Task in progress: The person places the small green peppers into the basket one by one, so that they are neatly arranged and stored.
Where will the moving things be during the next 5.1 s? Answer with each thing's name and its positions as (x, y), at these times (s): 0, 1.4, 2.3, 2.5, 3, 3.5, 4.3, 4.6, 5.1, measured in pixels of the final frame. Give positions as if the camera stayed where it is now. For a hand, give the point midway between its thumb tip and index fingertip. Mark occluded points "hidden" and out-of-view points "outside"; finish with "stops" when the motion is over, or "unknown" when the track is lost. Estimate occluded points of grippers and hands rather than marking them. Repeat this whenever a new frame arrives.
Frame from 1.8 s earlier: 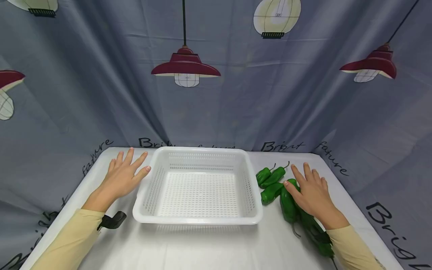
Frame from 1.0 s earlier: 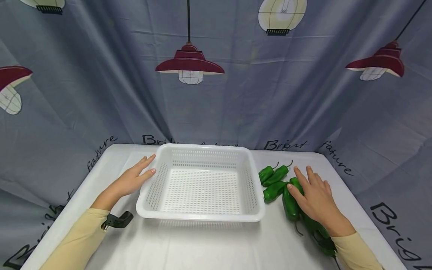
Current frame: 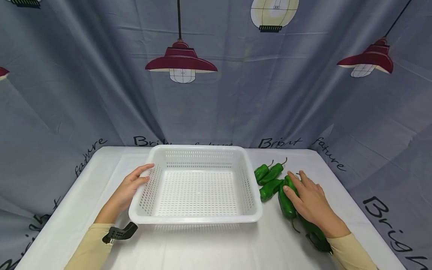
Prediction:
small green pepper with a thin stem: hidden (306, 195) (304, 195) (303, 195) (304, 195) (304, 194) (297, 182) (290, 177) (268, 167)
right hand: (292, 181) (313, 182) (309, 187) (308, 187) (307, 185) (308, 185) (302, 171) (293, 165) (272, 154)

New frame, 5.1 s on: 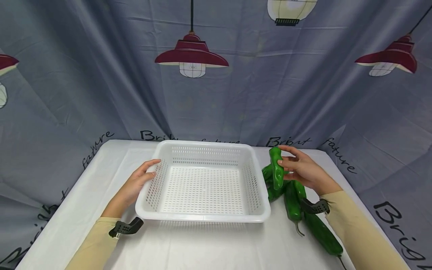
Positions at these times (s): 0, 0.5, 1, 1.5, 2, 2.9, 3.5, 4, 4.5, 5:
small green pepper with a thin stem: (277, 167) (247, 163) (217, 168) (197, 171) (183, 180) (172, 184) (169, 188) stops
right hand: (282, 154) (252, 149) (222, 155) (200, 159) (185, 168) (173, 174) (174, 173) (177, 168) (210, 150) (275, 145)

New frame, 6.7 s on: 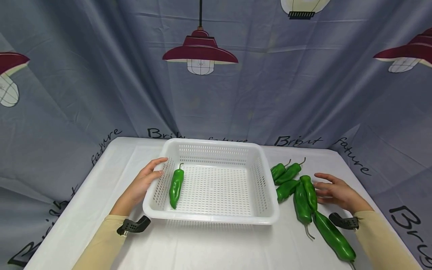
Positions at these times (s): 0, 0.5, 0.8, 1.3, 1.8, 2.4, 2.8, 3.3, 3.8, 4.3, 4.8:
stemless small green pepper: (310, 192) (310, 192) (309, 192) (308, 193) (307, 192) (306, 189) (301, 182) (288, 172) (270, 167) (250, 166) (225, 167)
right hand: (321, 181) (318, 181) (316, 182) (311, 181) (309, 181) (309, 178) (303, 169) (291, 158) (272, 152) (252, 150) (229, 153)

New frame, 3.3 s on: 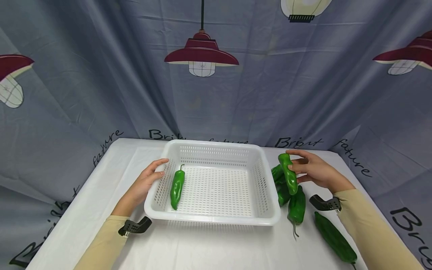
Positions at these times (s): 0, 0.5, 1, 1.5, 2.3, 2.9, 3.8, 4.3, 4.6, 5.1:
stemless small green pepper: (289, 173) (271, 168) (251, 167) (227, 167) (205, 174) (199, 179) (194, 186) (190, 189) stops
right hand: (291, 159) (273, 153) (252, 152) (230, 154) (207, 161) (200, 167) (195, 175) (196, 178) (196, 178) (201, 171)

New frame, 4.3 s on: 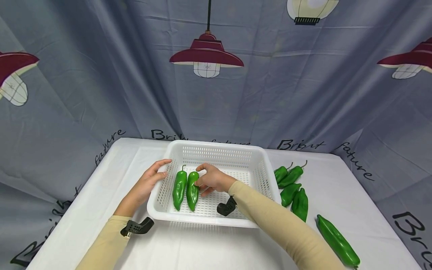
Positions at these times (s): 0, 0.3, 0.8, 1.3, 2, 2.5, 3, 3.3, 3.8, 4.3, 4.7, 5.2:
plump dark green pepper with a long stem: (300, 205) (300, 205) (300, 205) (300, 205) (300, 205) (300, 205) (300, 205) (300, 205) (300, 205) (317, 217) (317, 217) (320, 219)
right hand: (198, 179) (198, 179) (204, 172) (234, 164) (296, 162) (309, 173) (316, 181) (317, 187) (314, 192) (308, 194) (305, 194) (304, 197)

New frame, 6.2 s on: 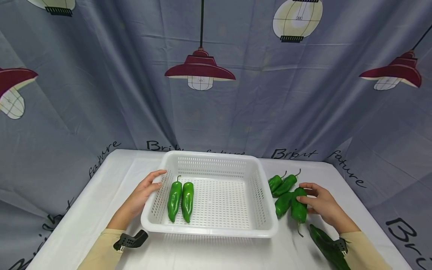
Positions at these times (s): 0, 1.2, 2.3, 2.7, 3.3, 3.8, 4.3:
plump dark green pepper with a long stem: (299, 205) (249, 169) (216, 181) (208, 187) (204, 196) (202, 198) (201, 198)
right hand: (304, 192) (251, 157) (216, 171) (207, 178) (202, 186) (201, 188) (200, 189)

